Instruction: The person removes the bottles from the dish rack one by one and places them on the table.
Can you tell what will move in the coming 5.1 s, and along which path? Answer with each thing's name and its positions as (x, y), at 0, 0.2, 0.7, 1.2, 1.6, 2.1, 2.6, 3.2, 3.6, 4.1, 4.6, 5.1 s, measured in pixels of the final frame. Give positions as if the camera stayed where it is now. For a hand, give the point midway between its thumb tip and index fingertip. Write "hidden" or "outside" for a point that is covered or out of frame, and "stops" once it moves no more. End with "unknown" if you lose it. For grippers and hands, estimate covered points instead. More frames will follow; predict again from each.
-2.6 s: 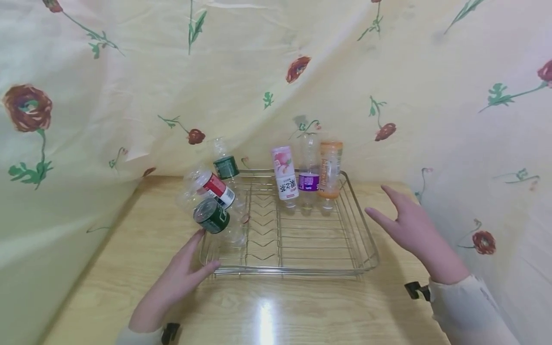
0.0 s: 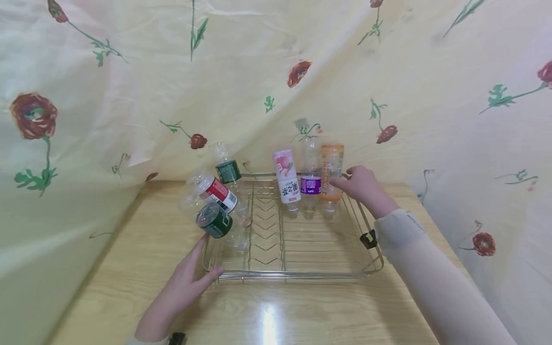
right hand: (349, 176) (348, 178) (343, 183) (341, 184) (338, 184) (339, 184) (343, 184) (343, 180) (346, 181) (346, 185) (349, 185) (348, 193)

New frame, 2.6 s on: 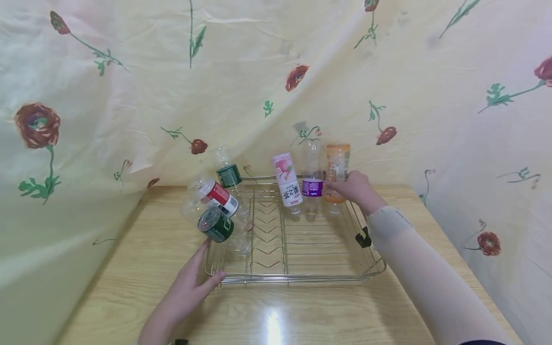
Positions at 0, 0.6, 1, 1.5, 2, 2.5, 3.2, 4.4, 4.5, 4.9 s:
orange-labeled plastic bottle: (337, 175) (339, 173) (339, 172) (338, 174) (339, 176) (336, 180) (334, 187) (325, 211) (323, 213) (320, 223)
right hand: (343, 185) (343, 182) (346, 183) (345, 186) (348, 187) (348, 194) (347, 204) (344, 222) (344, 224) (341, 232)

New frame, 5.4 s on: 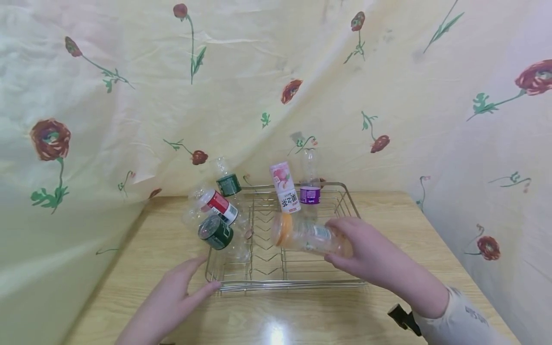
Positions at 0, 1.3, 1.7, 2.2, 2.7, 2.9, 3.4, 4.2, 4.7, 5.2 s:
orange-labeled plastic bottle: (312, 238) (304, 260) (300, 267) (293, 272) (286, 272) (284, 273) (279, 275) (274, 274) (266, 273) (258, 272)
left hand: (224, 266) (269, 258) (282, 265) (290, 270) (289, 273) (288, 274) (280, 278) (271, 278) (261, 278) (252, 278)
right hand: (335, 243) (327, 263) (322, 267) (314, 270) (305, 275) (303, 275) (298, 278) (299, 261) (316, 255) (334, 248)

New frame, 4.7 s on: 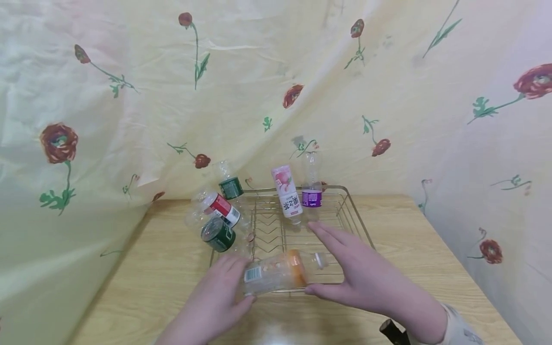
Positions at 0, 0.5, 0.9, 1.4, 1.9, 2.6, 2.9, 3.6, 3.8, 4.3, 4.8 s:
orange-labeled plastic bottle: (268, 274) (260, 273) (250, 270) (239, 267) (226, 266) (193, 255) (184, 252) (166, 244) (166, 244) (168, 242) (170, 240)
left hand: (263, 279) (254, 279) (247, 278) (238, 277) (231, 275) (201, 265) (193, 260) (176, 253) (175, 251) (179, 250) (178, 246)
right hand: (317, 255) (335, 248) (348, 249) (364, 251) (369, 253) (373, 258) (374, 259) (374, 260) (374, 259) (372, 257) (371, 257)

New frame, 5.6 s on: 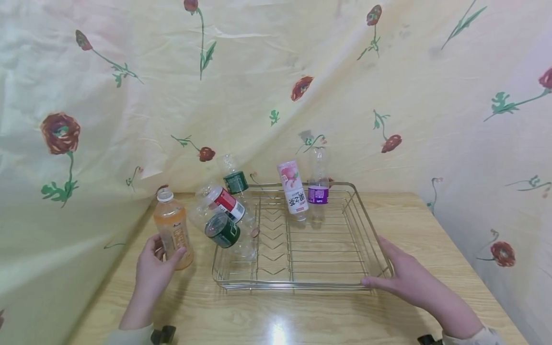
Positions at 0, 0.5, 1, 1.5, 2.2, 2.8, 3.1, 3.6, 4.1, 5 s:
left hand: (183, 241) (183, 239) (186, 238) (187, 236) (191, 234) (191, 234) (191, 234) (192, 235) (185, 236) (197, 245)

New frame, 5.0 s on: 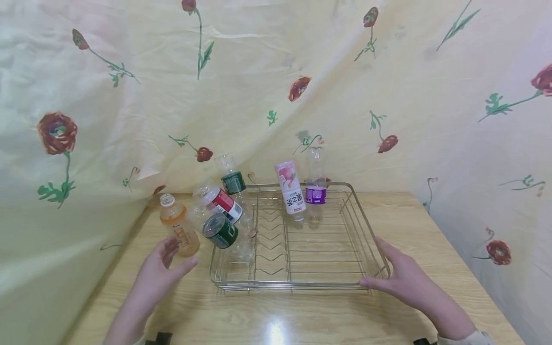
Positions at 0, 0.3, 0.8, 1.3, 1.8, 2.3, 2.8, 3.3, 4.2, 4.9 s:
left hand: (195, 245) (207, 244) (217, 242) (223, 241) (226, 239) (227, 238) (229, 237) (229, 234) (226, 232) (232, 233)

